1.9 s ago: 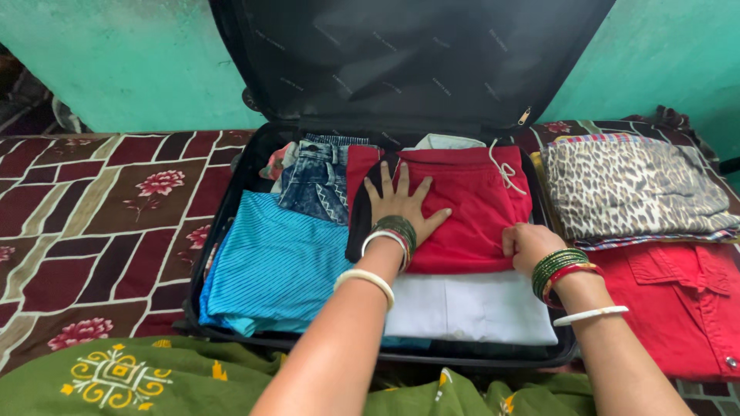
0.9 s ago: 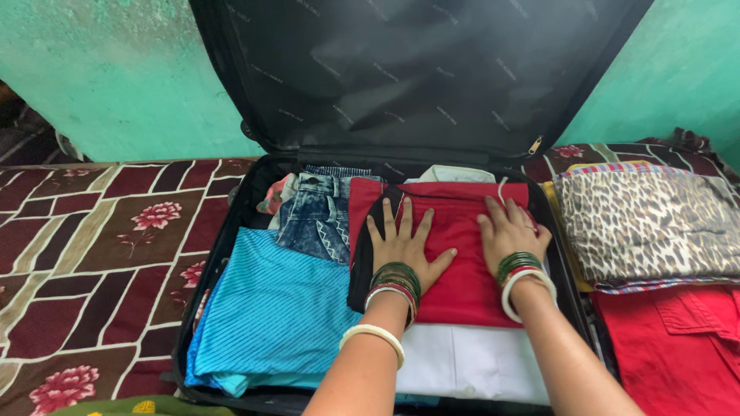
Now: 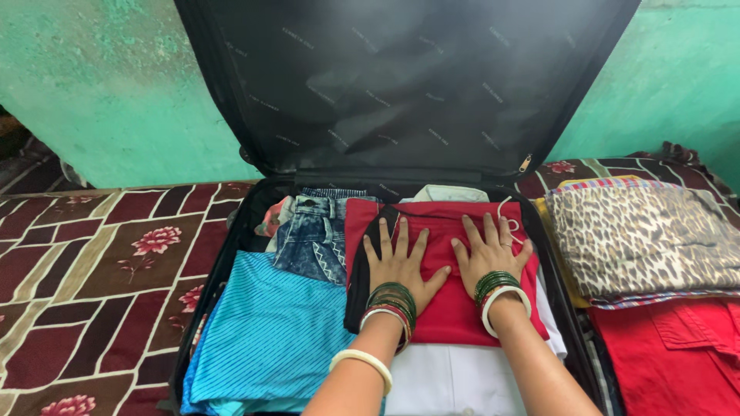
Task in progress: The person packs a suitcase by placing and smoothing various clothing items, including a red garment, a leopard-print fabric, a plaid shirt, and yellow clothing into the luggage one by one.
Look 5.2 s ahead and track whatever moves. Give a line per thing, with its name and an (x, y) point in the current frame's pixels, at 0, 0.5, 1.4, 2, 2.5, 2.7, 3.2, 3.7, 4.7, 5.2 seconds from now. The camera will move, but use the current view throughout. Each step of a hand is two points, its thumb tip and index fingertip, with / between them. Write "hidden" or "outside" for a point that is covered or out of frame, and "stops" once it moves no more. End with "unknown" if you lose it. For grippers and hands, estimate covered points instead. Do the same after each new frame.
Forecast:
left hand: (449, 271)/(424, 227) (418, 241)/(394, 212) (436, 254)/(415, 220) (434, 259)/(414, 224) (433, 260)/(413, 224) (432, 259)/(414, 224) (436, 264)/(416, 227) (421, 294)/(403, 259) (681, 310)/(649, 256) (686, 373)/(660, 309)
right hand: (457, 244)/(467, 217) (473, 238)/(487, 216) (474, 241)/(491, 220) (450, 237)/(465, 209) (479, 241)/(494, 220) (487, 257)/(502, 230) (489, 320)/(495, 272) (492, 326)/(496, 283) (668, 312)/(680, 257) (693, 365)/(716, 320)

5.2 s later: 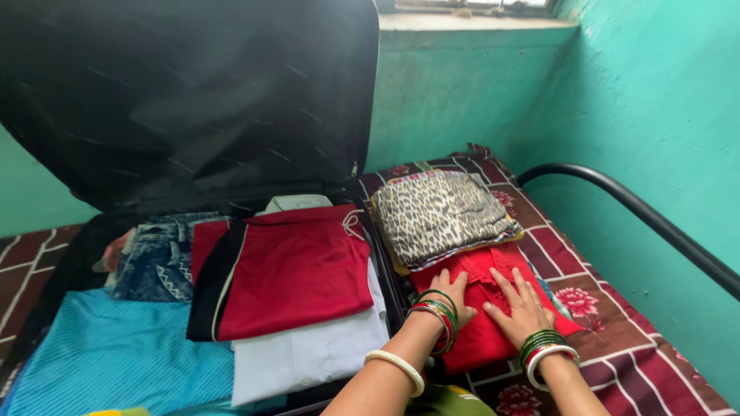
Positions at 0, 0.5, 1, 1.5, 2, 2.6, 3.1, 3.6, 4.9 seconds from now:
leopard-print garment with black band: (441, 216) (441, 216) (441, 216) (447, 209) (430, 207) (380, 230) (281, 228) (199, 247) (227, 245)
left hand: (477, 314)/(461, 269) (468, 305)/(456, 273) (454, 301)/(441, 281) (447, 300)/(442, 291) (448, 301)/(446, 288) (348, 196)/(384, 179) (274, 211)/(307, 203) (158, 234)/(167, 195) (53, 222)/(99, 215)
right hand: (484, 306)/(494, 268) (470, 306)/(494, 269) (424, 247)/(426, 230) (406, 243)/(399, 222) (448, 204)/(443, 190) (426, 250)/(391, 238) (261, 194)/(263, 182) (172, 202)/(163, 216) (301, 174)/(284, 188)

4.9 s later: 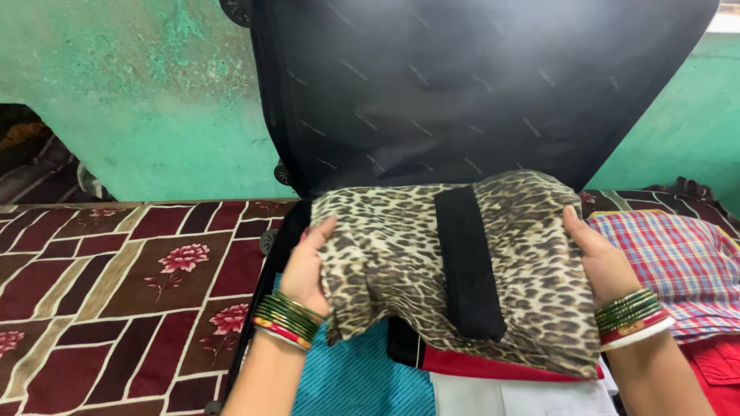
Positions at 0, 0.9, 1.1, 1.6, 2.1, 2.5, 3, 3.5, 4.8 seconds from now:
leopard-print garment with black band: (457, 268) (428, 291) (428, 290) (423, 289) (423, 283) (427, 287) (422, 283) (412, 296) (484, 297)
left hand: (333, 220)/(362, 219) (414, 311)/(387, 256) (414, 316)/(381, 260) (404, 333)/(378, 258) (406, 322)/(377, 256) (403, 322)/(379, 257) (399, 311)/(376, 253) (341, 261)/(338, 236) (418, 298)/(408, 258)
right hand: (567, 212)/(532, 221) (420, 321)/(430, 268) (419, 323)/(429, 271) (413, 315)/(424, 266) (413, 310)/(422, 264) (408, 311)/(415, 268) (403, 310)/(410, 260) (439, 296)/(416, 257) (637, 292)/(610, 264)

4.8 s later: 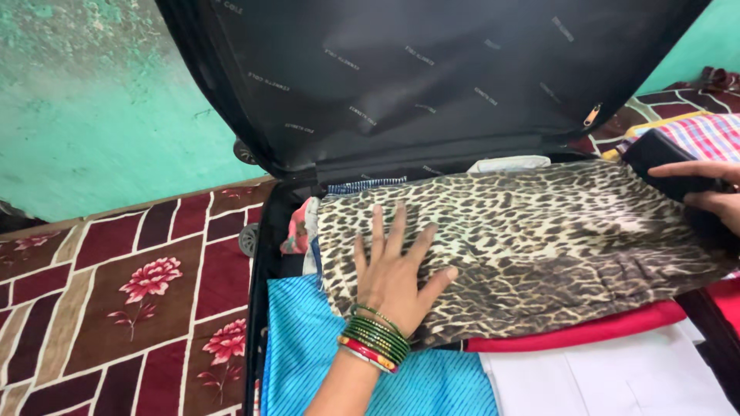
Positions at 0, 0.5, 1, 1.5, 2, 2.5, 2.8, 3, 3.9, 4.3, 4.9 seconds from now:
leopard-print garment with black band: (520, 248) (513, 257) (510, 257) (513, 260) (510, 262) (512, 259) (510, 259) (503, 256) (503, 257) (495, 265) (443, 291)
left hand: (454, 272)/(430, 226) (409, 253)/(373, 209) (344, 233)/(315, 214) (358, 251)/(354, 227) (346, 222)/(333, 208) (375, 260)/(332, 204) (357, 252)/(338, 201) (352, 250)/(328, 200) (319, 207)/(324, 205) (330, 221)/(334, 213) (246, 216)/(222, 188)
right hand: (689, 208)/(653, 181) (434, 245)/(436, 200) (416, 251)/(413, 213) (414, 253)/(412, 216) (414, 253)/(412, 216) (415, 251)/(413, 213) (413, 251)/(412, 214) (409, 250)/(412, 211) (405, 242)/(401, 246) (356, 282)/(344, 281) (331, 334)/(315, 267)

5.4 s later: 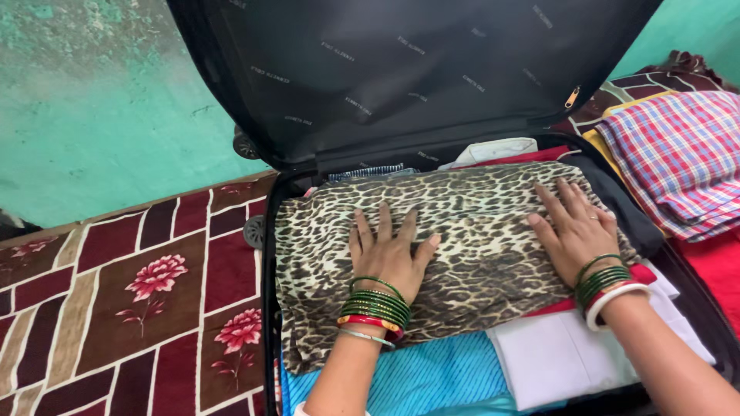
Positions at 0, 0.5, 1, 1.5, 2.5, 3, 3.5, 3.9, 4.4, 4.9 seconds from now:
leopard-print garment with black band: (460, 254) (460, 251) (461, 253) (461, 258) (464, 258) (465, 254) (470, 250) (469, 244) (353, 258) (366, 255)
left hand: (438, 236)/(410, 209) (426, 227)/(406, 200) (408, 219)/(384, 192) (511, 296)/(490, 236) (508, 302)/(452, 220) (509, 298)/(455, 219) (505, 291)/(452, 216) (490, 255)/(450, 210) (336, 172)/(377, 173) (299, 180)/(310, 182)
right hand: (532, 220)/(540, 184) (537, 217)/(552, 182) (537, 220)/(544, 187) (532, 225)/(540, 189) (631, 227)/(675, 228) (649, 211)/(643, 207) (663, 209)/(652, 195) (639, 182)/(617, 139) (372, 251)/(368, 183) (301, 280)/(283, 224)

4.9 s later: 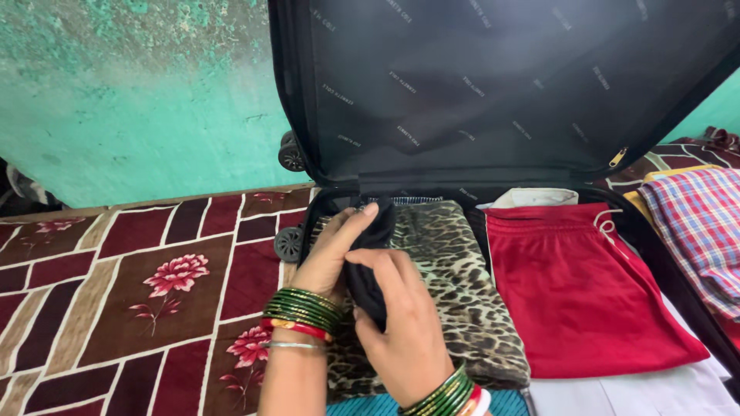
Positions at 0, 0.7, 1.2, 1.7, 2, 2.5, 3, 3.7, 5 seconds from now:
leopard-print garment with black band: (425, 295) (408, 300) (426, 293) (496, 295) (505, 302) (499, 299) (505, 302) (508, 306) (533, 202)
left hand: (365, 208)/(363, 209) (376, 260)/(322, 211) (348, 239)/(320, 208) (419, 278)/(376, 216) (417, 281)/(376, 212) (518, 347)/(464, 254) (526, 354)/(466, 258) outside/(563, 312) (366, 184)/(404, 171)
right hand: (362, 313)/(356, 253) (466, 284)/(483, 246) (484, 292)/(467, 235) (565, 314)/(567, 246) (587, 322)/(577, 265) (488, 270)/(488, 232) (545, 270)/(551, 232) (590, 316)/(581, 267) (631, 159)/(603, 138)

